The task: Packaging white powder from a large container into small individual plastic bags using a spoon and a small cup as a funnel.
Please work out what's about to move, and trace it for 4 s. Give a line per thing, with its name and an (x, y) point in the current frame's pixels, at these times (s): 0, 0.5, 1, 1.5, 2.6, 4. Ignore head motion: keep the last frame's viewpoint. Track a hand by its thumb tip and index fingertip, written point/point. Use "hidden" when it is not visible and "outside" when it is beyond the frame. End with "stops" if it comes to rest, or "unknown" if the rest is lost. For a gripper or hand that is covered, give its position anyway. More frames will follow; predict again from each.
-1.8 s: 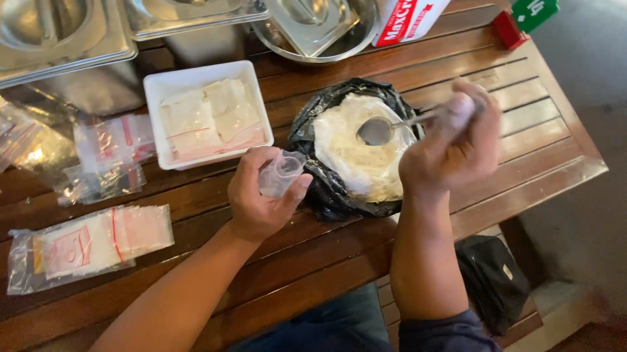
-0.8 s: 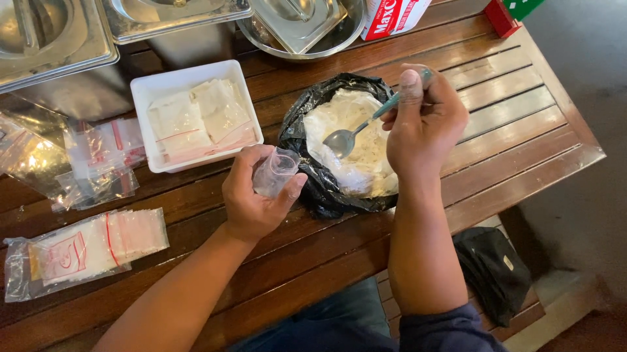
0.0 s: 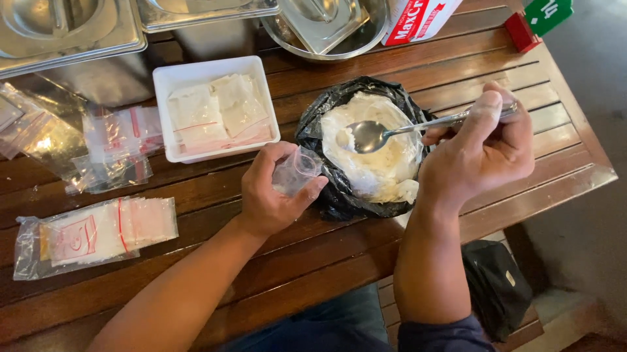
long metal spoon: (423, 125) (369, 142) (338, 171) (318, 196) (327, 179) (343, 157)
small clear zip bag: (296, 172) (295, 172) (292, 172) (284, 176) (292, 175) (295, 178)
left hand: (322, 182)/(295, 152) (322, 181)/(295, 152) (317, 176)/(287, 151) (314, 178)/(279, 154) (318, 183)/(288, 157) (320, 185)/(301, 152)
right hand: (501, 100)/(477, 93) (425, 115)/(406, 113) (359, 171)/(358, 149) (342, 234)/(338, 214) (373, 208)/(362, 189) (399, 145)/(389, 143)

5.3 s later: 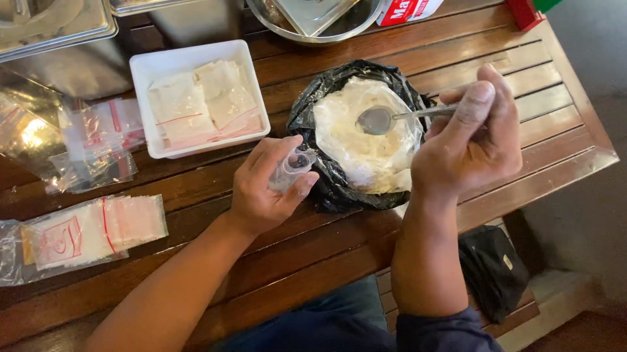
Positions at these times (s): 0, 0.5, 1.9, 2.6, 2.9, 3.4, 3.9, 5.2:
long metal spoon: (421, 112) (397, 120) (364, 147) (342, 166) (333, 169) (382, 129) (407, 111) (411, 125)
small clear zip bag: (291, 168) (291, 170) (290, 174) (276, 168) (272, 167) (276, 164) (277, 162) (284, 167)
left hand: (311, 176)/(300, 142) (312, 178)/(298, 141) (318, 181)/(301, 144) (307, 170)/(269, 139) (299, 165)/(260, 135) (302, 165)/(270, 133) (301, 164)/(274, 133) (310, 175)/(282, 134)
right hand: (487, 93)/(475, 75) (451, 81)/(438, 68) (445, 122)/(429, 102) (404, 180)/(395, 152) (397, 193)/(382, 163) (470, 126)/(445, 104) (463, 87)/(441, 81) (507, 105)/(478, 90)

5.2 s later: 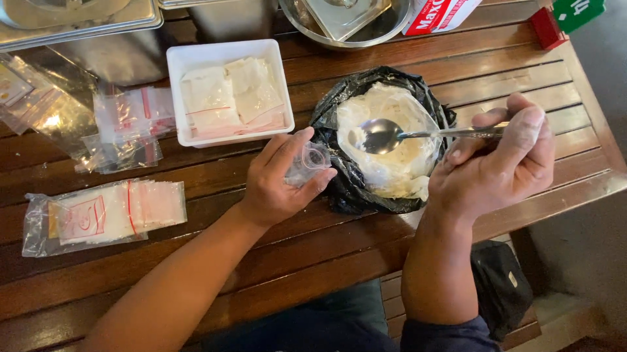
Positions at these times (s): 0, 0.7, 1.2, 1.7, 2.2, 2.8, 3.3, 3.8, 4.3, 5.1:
long metal spoon: (436, 133) (385, 157) (367, 172) (441, 133) (434, 132) stops
small clear zip bag: (308, 164) (307, 167) (299, 166) (283, 162) (248, 162) (208, 182) (212, 183) (220, 179) (225, 177) (222, 171)
left hand: (332, 174)/(310, 132) (333, 175)/(315, 138) (327, 169)/(306, 132) (311, 171)/(283, 142) (263, 168)/(254, 146) (194, 175)/(208, 167) (197, 164)/(207, 172) (213, 167)/(217, 165) (214, 168)/(221, 170) (203, 160)/(214, 164)
right hand: (537, 119)/(508, 103) (450, 163)/(433, 136) (434, 214)/(411, 181) (528, 135)/(504, 117) (483, 101)/(488, 93) (261, 182)/(259, 143) (211, 176)/(215, 172) (227, 173)/(234, 172) (228, 172)/(235, 175) (237, 159)/(243, 162)

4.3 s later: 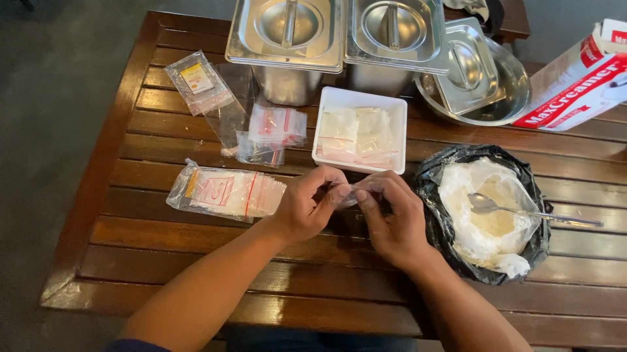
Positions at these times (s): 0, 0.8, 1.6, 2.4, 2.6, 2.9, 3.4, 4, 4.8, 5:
left hand: (347, 184)/(347, 187) (339, 175)/(342, 181) (347, 180)/(351, 184) (354, 215)/(359, 207) (354, 213)/(359, 207) (358, 208)/(366, 204) (357, 210)/(362, 208) (346, 175)/(352, 181) (348, 181)/(353, 183) (351, 183)/(354, 184)
right hand: (360, 190)/(361, 195) (370, 183)/(371, 187) (359, 192)/(365, 196) (378, 184)/(379, 188) (383, 184)/(385, 189) (375, 187)/(377, 193) (375, 186)/(376, 189) (378, 181)/(378, 187) (365, 187)/(369, 191) (355, 193)/(357, 191)

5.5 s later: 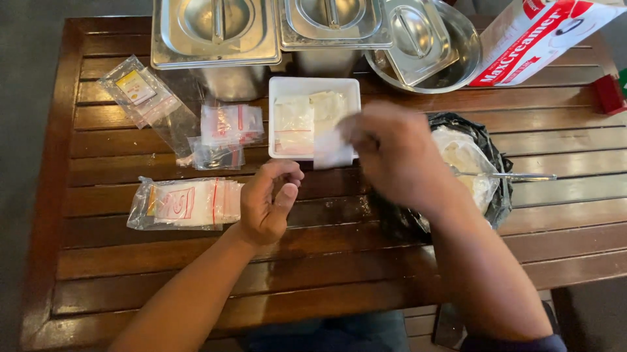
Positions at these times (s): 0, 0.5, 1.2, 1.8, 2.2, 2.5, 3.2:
small clear zip bag: (333, 149) (329, 114) (331, 120) stops
left hand: (290, 186)/(299, 171) (291, 183)/(299, 171) (263, 172)/(263, 167) (217, 228)/(221, 187) (216, 221)/(223, 190) (219, 215)/(223, 191) (218, 183)/(220, 196)
right hand: (355, 137)/(351, 145) (340, 149)/(340, 138) (296, 218)/(294, 206) (296, 224)/(291, 206) stops

